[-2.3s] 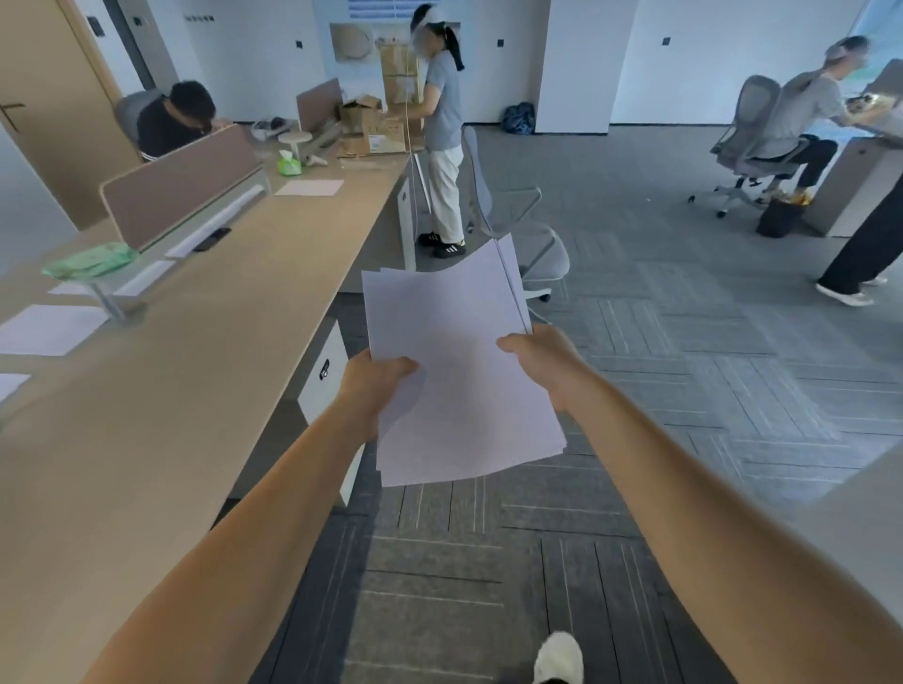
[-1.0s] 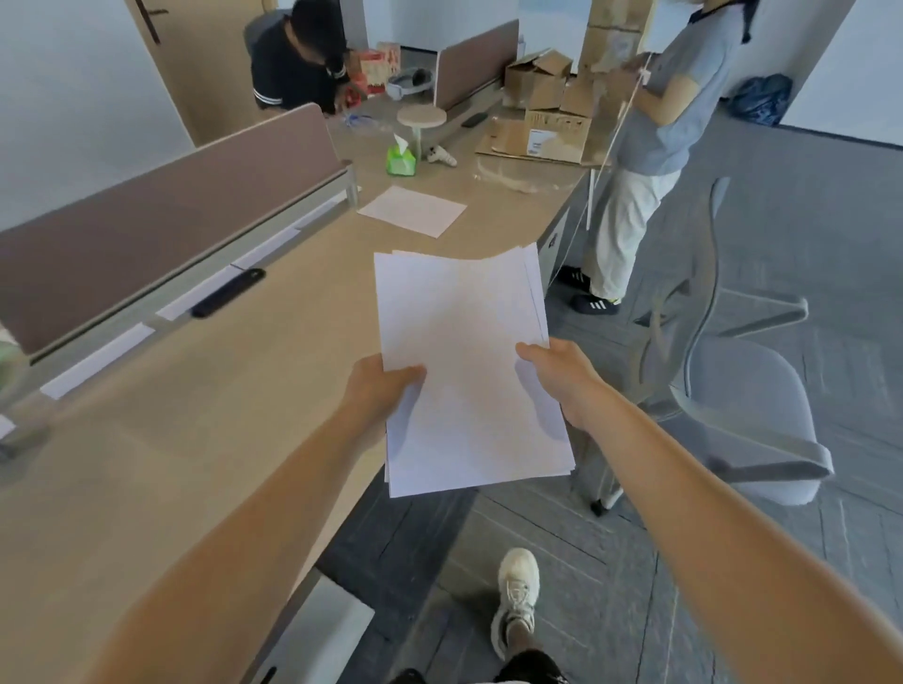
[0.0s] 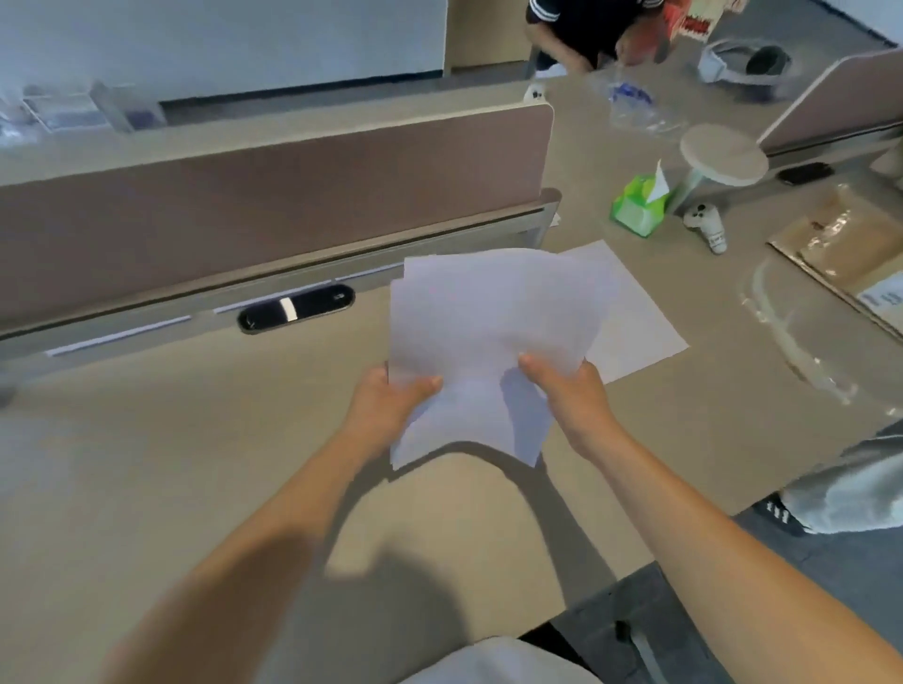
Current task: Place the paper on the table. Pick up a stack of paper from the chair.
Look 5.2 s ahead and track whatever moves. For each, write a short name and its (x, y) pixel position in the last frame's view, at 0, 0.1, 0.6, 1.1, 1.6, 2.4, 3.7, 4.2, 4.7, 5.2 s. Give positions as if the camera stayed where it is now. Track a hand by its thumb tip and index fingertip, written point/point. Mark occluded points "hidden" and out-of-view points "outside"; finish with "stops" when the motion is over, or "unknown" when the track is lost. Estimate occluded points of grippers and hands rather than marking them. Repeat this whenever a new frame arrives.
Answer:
stack of white paper: (487, 346) (499, 312) (481, 309) (489, 331) (494, 335) (494, 348) (469, 349) (469, 349) hidden hidden
left hand: (442, 380)/(436, 367) (433, 360)/(433, 336) (441, 333)/(438, 326) (456, 347)/(453, 342) (459, 292)/(452, 292) (442, 339)/(440, 345) (391, 409)/(397, 405) outside unknown
right hand: (522, 357)/(526, 348) (507, 332)/(513, 311) (504, 317)/(507, 295) (515, 336)/(513, 316) (539, 301)/(528, 302) (530, 319)/(536, 321) (468, 349)/(464, 356) outside unknown

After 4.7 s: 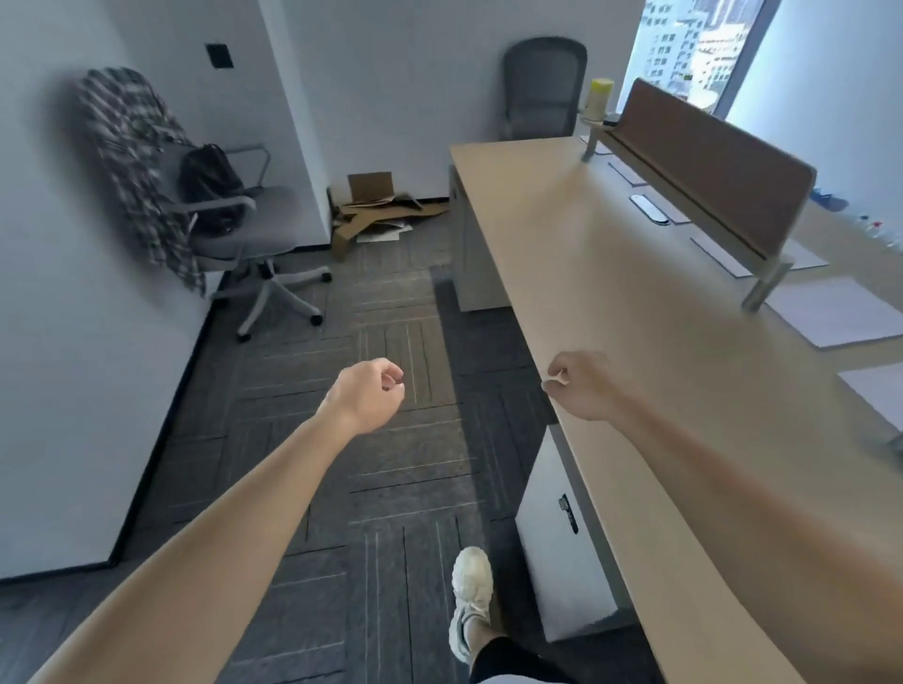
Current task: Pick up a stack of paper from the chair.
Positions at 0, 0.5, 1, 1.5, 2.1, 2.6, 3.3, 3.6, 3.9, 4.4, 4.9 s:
left hand: (401, 383)/(403, 374) (347, 217)/(346, 216) (338, 149)/(339, 152) (366, 116)/(365, 119) (397, 83)/(399, 87) (446, 67)/(448, 69) (505, 62)/(509, 65) (524, 72)/(531, 74) (533, 92)/(541, 93) (545, 145)/(548, 145) (543, 154)/(547, 152)
right hand: (549, 381)/(555, 380) (459, 208)/(468, 216) (423, 142)/(428, 148) (428, 105)/(433, 110) (442, 77)/(447, 82) (479, 70)/(482, 77) (526, 66)/(530, 73) (540, 78)/(543, 86) (548, 102)/(549, 108) (550, 154)/(551, 163) (551, 159)/(550, 159)

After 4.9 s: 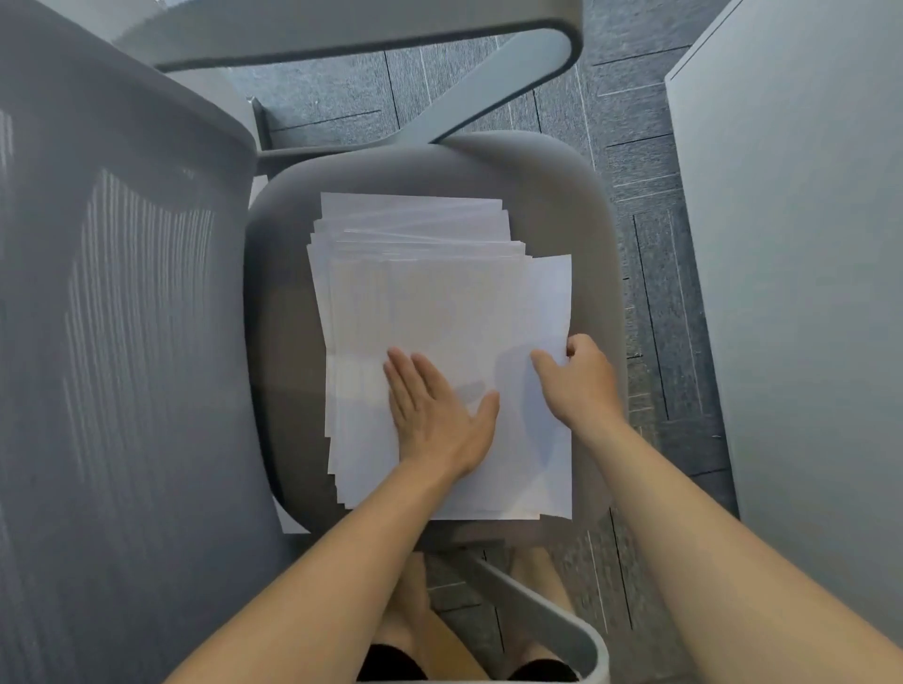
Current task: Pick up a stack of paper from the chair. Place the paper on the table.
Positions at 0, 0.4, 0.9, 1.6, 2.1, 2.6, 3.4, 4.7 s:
left hand: (491, 388)/(408, 352) (455, 376)/(371, 351) (455, 375)/(370, 347) (443, 366)/(365, 346) (429, 363)/(359, 339) (423, 366)/(357, 339) unknown
right hand: (538, 348)/(551, 358) (558, 350)/(575, 372) (552, 355)/(567, 370) (544, 362)/(551, 378) (533, 373)/(538, 379) (520, 372)/(522, 361) unknown

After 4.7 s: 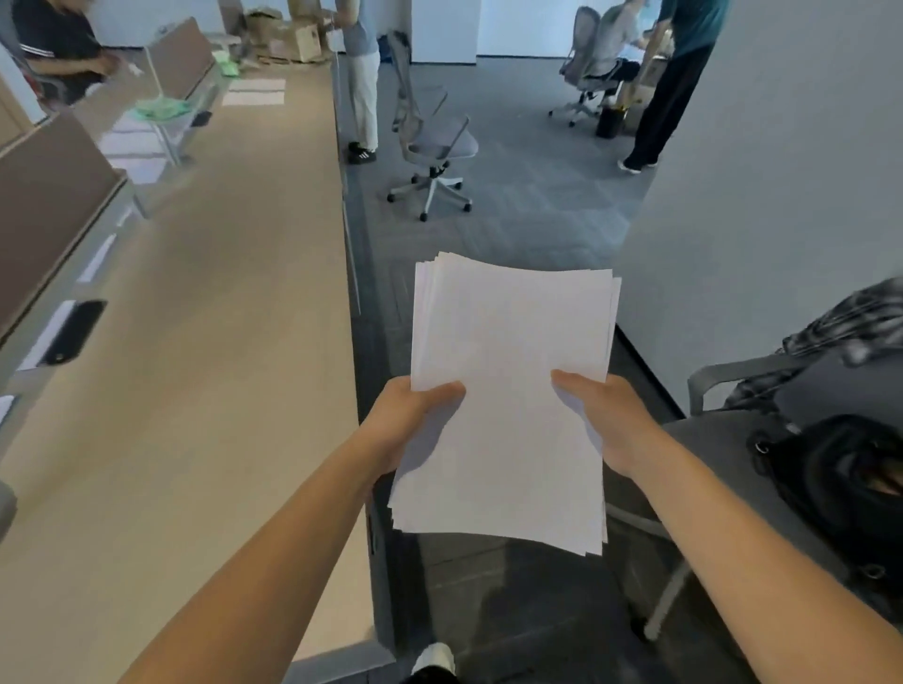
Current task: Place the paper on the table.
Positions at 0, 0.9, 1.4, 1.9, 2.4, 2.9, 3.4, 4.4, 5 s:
stack of white paper: (508, 402) (543, 172) (495, 113) (442, 70) (371, 47) (316, 36) (262, 42) (268, 61) (267, 65)
left hand: (465, 392)/(460, 388) (523, 168)/(519, 173) (478, 113)/(478, 112) (427, 72)/(428, 69) (359, 52)/(359, 48) (309, 50)/(309, 49) (266, 57)/(261, 52) (263, 65)/(259, 62) (249, 63)/(253, 65)
right hand: (549, 373)/(551, 363) (559, 156)/(560, 156) (509, 104)/(511, 116) (452, 61)/(454, 74) (380, 42)/(380, 43) (325, 29)/(324, 27) (269, 37)/(261, 34) (269, 55)/(264, 58) (258, 46)/(257, 58)

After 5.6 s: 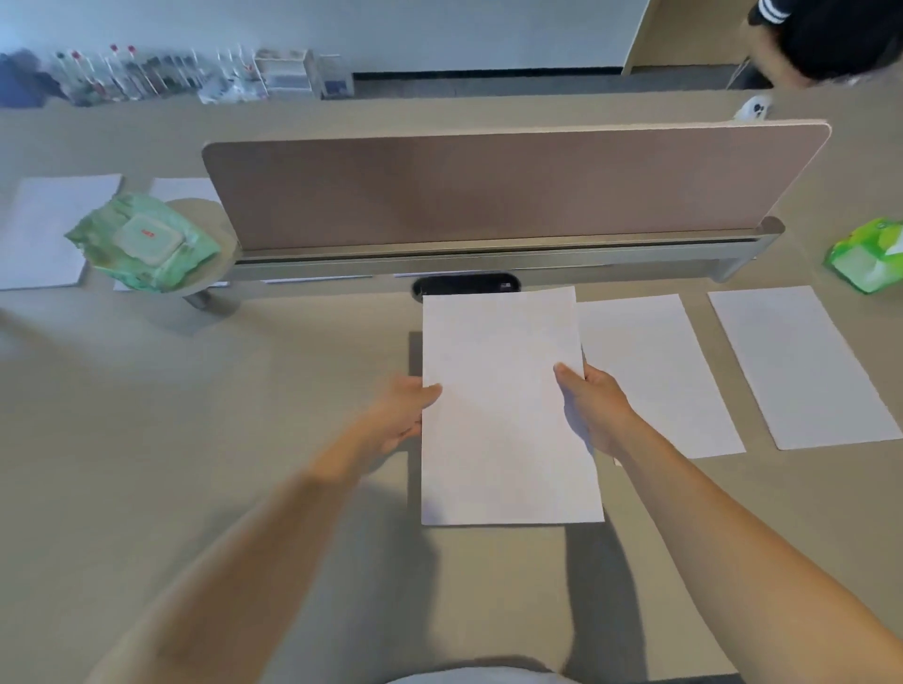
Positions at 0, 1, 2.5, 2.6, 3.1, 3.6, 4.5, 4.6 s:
stack of white paper: (508, 406) (492, 385) (492, 363) (489, 377) (490, 379) (493, 386) stops
left hand: (438, 392)/(443, 406) (432, 387)/(432, 384) (463, 362)/(448, 364) (458, 370)/(448, 373) (442, 366)/(433, 375) (437, 382)/(434, 381) (408, 417)/(412, 425) (377, 443)/(384, 454)
right hand: (554, 364)/(550, 366) (535, 368)/(532, 368) (538, 351)/(550, 365) (533, 364)/(542, 370) (534, 368)/(542, 370) (534, 387)/(546, 383) (511, 391)/(512, 397) (480, 400)/(484, 404)

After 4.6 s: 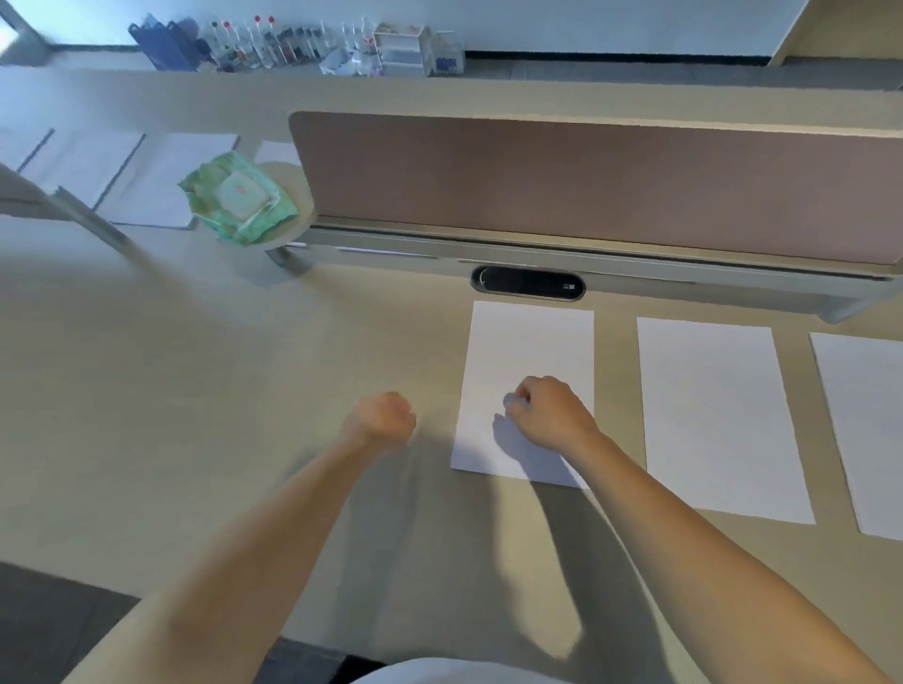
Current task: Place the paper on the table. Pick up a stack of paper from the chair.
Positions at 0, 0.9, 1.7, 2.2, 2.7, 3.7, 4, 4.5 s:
left hand: (407, 417)/(412, 430) outside outside outside outside outside outside outside
right hand: (515, 399)/(519, 403) outside outside outside outside outside outside outside

